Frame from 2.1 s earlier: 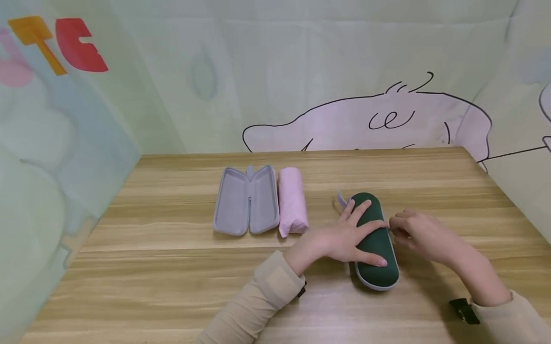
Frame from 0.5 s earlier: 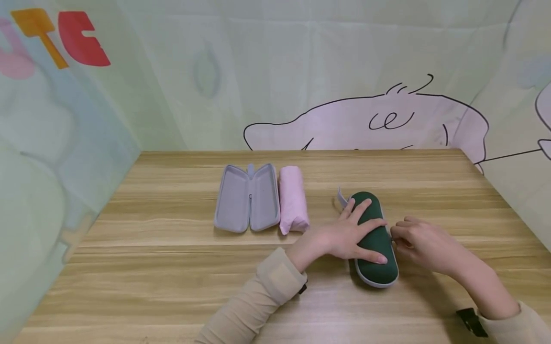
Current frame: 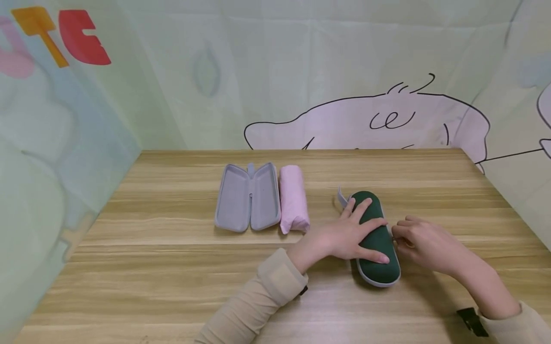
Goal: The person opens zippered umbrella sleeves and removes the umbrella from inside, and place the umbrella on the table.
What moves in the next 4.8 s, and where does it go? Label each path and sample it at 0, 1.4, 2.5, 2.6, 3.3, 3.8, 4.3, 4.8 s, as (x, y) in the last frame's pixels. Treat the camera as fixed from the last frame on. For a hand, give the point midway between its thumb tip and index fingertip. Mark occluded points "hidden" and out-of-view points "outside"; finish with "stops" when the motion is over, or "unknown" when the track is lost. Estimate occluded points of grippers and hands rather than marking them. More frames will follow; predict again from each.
right hand: (385, 243) (389, 252) (394, 259) (394, 260) (397, 264) (398, 267) (399, 268) (401, 270)

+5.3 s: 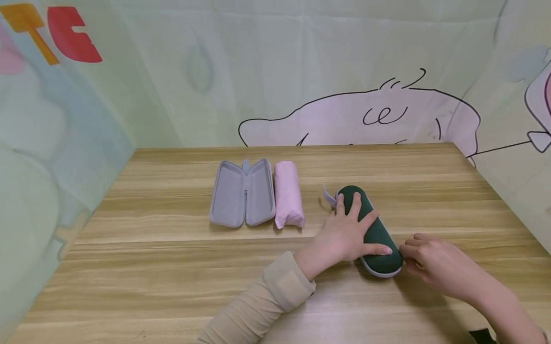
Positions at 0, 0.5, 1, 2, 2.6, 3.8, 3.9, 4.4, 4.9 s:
right hand: (395, 265) (396, 267) (398, 268) (400, 268) (400, 266) (401, 267) (402, 267) (403, 268) (406, 269)

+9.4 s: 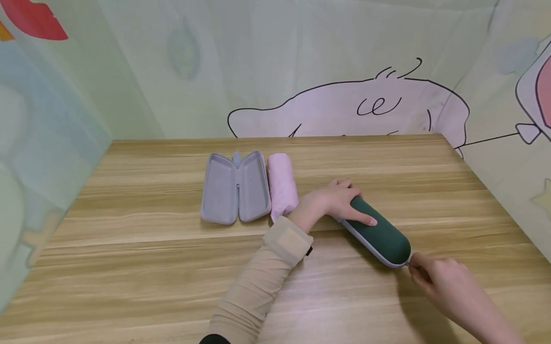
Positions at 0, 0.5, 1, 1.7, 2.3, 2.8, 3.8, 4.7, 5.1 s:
left hand: (357, 210) (358, 210) (357, 209) (357, 209) (357, 209) (357, 209) (357, 210) (356, 209) (353, 222)
right hand: (401, 271) (396, 271) (394, 272) (390, 273) (388, 274) (387, 274) (383, 277) (379, 278) (379, 278)

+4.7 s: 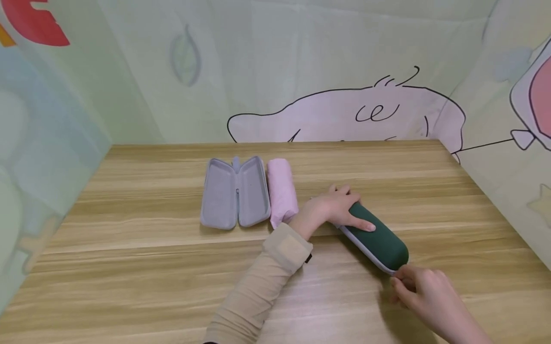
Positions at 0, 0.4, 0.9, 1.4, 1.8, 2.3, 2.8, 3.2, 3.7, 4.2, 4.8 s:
left hand: (356, 213) (352, 227) (351, 226) (352, 227) (356, 219) (356, 219) (357, 219) (357, 218) (357, 217) (357, 220) (357, 222)
right hand: (379, 282) (378, 283) (381, 282) (371, 277) (369, 278) (367, 275) (366, 274) (365, 272) (362, 270) (359, 268) (358, 266)

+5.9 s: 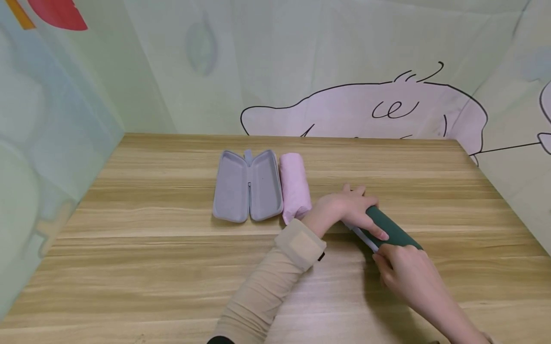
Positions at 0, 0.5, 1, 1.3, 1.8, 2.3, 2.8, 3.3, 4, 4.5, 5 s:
right hand: (364, 260) (363, 258) (362, 257) (359, 255) (357, 252) (359, 250) (355, 248) (351, 247) (350, 245) (348, 250) (372, 246)

